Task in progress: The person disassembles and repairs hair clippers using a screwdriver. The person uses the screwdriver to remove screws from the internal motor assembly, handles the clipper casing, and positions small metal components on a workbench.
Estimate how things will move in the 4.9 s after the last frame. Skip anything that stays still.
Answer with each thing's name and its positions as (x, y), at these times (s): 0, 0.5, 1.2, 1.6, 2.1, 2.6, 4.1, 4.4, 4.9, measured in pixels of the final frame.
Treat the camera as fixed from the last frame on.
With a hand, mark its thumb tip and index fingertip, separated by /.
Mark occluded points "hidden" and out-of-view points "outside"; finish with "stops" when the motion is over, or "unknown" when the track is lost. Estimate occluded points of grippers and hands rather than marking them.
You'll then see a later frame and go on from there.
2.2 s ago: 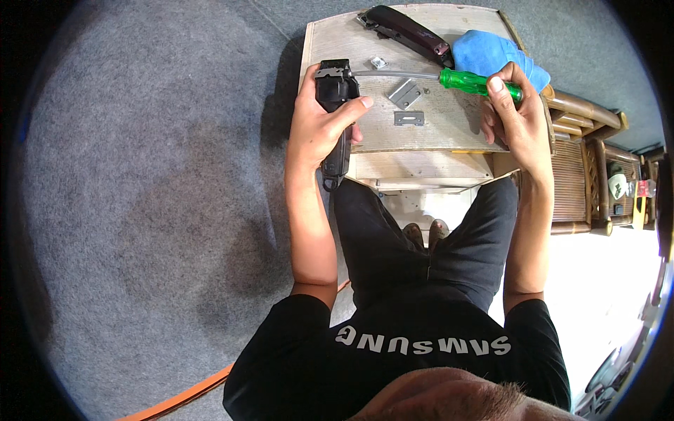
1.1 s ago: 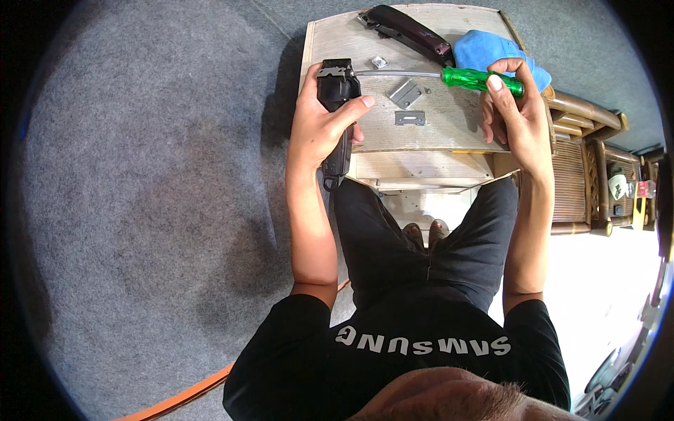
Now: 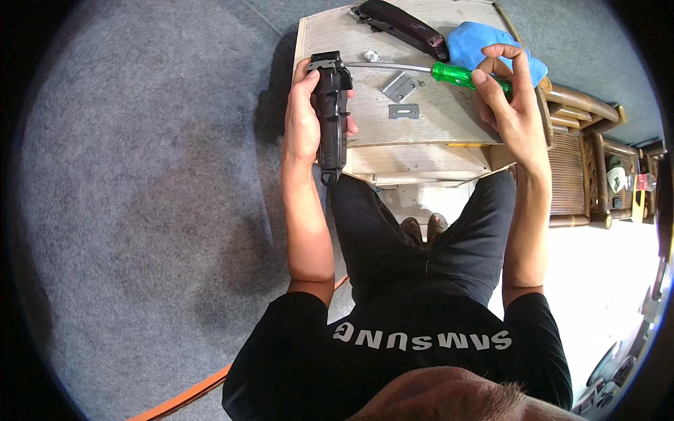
green-handled screwdriver: (437, 72) (435, 79) (435, 79) (432, 83) (433, 83) (453, 58) (376, 62) stops
left hand: (309, 73)/(332, 65) (318, 69)/(333, 66) (320, 66)/(334, 66) (318, 66)/(332, 67) (321, 65)/(336, 66) (324, 62)/(340, 69) (318, 63)/(342, 70) stops
right hand: (475, 76)/(479, 63) (462, 84)/(470, 59) (452, 83)/(456, 67) (446, 96)/(450, 74) (443, 103)/(446, 79) (463, 78)/(461, 55) (360, 75)/(369, 68) (360, 78)/(369, 71) (363, 80)/(372, 70)

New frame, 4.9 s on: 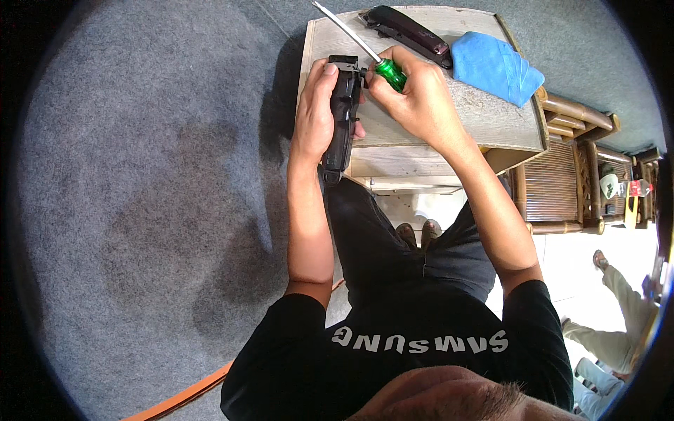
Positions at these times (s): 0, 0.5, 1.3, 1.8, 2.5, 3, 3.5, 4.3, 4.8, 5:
black hair clipper body: (342, 117) (336, 115) (337, 122) (336, 119) (341, 121) (374, 133) (381, 127) (391, 133) (397, 135) (398, 135)
green-handled screwdriver: (381, 63) (424, 41) (403, 57) (374, 58) (385, 37) (461, 81) (469, 115) (458, 122) (464, 120) (455, 119)
small black clipper lever: (364, 79) hidden hidden hidden hidden (411, 67) stops
left hand: (328, 65)/(352, 73) (304, 59)/(345, 74) (320, 67)/(342, 74) (308, 67)/(338, 72) (314, 72)/(340, 80) (374, 110)/(363, 86) (406, 137)/(366, 92) (420, 148)/(376, 102) (422, 153)/(382, 105) (423, 155)/(383, 106)
right hand: (372, 82)/(380, 74) (411, 58)/(420, 48) (407, 69)/(416, 56) (370, 70)/(378, 63) (373, 53)/(384, 48) (411, 96)/(416, 89) (418, 130)/(417, 120) (412, 134)/(416, 127) (434, 135)/(440, 123) (422, 140)/(432, 127)

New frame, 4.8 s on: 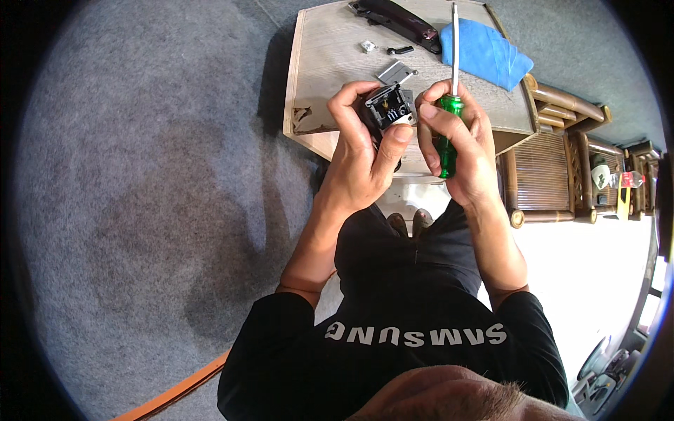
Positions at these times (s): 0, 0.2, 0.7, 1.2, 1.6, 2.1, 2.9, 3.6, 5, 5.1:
black hair clipper body: (386, 114) (388, 114) (378, 107) (355, 103) (356, 103) (350, 105) (355, 106) stops
green-handled screwdriver: (453, 98) (444, 97) (447, 93) (399, 53) (407, 51) (408, 54) (408, 60) (411, 63) (417, 58) (416, 57)
left hand: (412, 130)/(371, 85) (413, 133)/(373, 85) (395, 118)/(363, 82) (356, 50)/(364, 62) (356, 53)/(373, 58) (357, 58)/(377, 62) (363, 66)/(382, 64) (363, 68)/(384, 63) (378, 72)/(393, 68) (376, 72)/(394, 65)
right hand: (423, 112)/(429, 102) (412, 118)/(421, 106) (421, 100)/(421, 94) (375, 65)/(373, 55) (386, 62)/(379, 52) (384, 74)/(375, 69) (394, 82)/(383, 74) (399, 83)/(384, 73) (392, 76)/(388, 71) (392, 74)/(390, 69)

